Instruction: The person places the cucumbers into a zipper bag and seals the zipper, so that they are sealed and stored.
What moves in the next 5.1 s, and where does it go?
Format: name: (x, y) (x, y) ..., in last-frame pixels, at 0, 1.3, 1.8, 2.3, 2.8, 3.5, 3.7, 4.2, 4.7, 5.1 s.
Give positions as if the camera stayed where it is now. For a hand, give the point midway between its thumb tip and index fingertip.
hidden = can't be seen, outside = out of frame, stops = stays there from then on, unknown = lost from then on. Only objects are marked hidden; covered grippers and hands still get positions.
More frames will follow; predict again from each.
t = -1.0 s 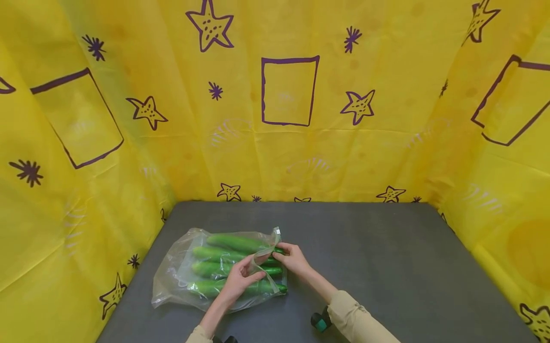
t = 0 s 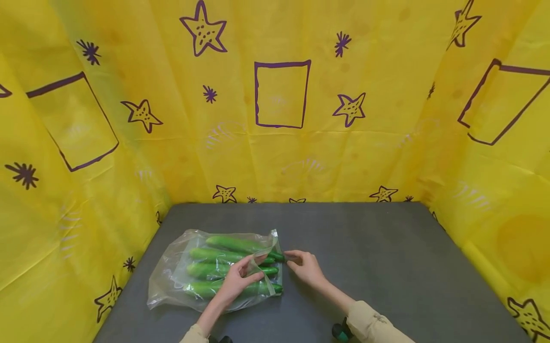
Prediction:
clear zipper bag with cucumbers: (216, 271) (217, 273) (217, 273) (218, 274) (229, 279) (264, 274) (274, 268) (290, 256) (294, 246) (300, 241)
green cucumber: (242, 246) (242, 246) (242, 246) (242, 246) (234, 247) (255, 246) (260, 245) (271, 238) (274, 248) (280, 244)
left hand: (258, 266) (266, 239) (273, 232) (274, 232) (269, 228) (263, 211) (261, 205) (253, 194) (240, 180) (236, 189)
right hand: (283, 261) (283, 306) (273, 322) (273, 323) (295, 302) (330, 252) (336, 234) (346, 206) (357, 189) (367, 194)

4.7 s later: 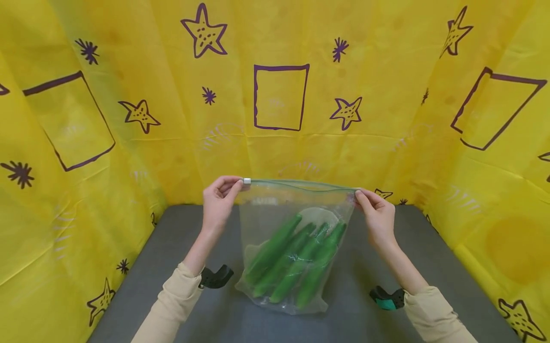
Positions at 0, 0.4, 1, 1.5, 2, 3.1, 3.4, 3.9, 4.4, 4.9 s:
clear zipper bag with cucumbers: (292, 247) (299, 241) (300, 246) (305, 248) (305, 248) (297, 248) (295, 247) (291, 247) (312, 261) hidden
green cucumber: (272, 249) (279, 245) (282, 248) (284, 253) (285, 252) (281, 252) (280, 250) (276, 250) (297, 269) hidden
left hand: (239, 181) (236, 190) (241, 206) (265, 214) (269, 215) (241, 203) (232, 200) (224, 200) (234, 212) unknown
right hand: (354, 191) (365, 195) (386, 200) (282, 208) (271, 215) (318, 210) (337, 207) (360, 208) (388, 204) unknown

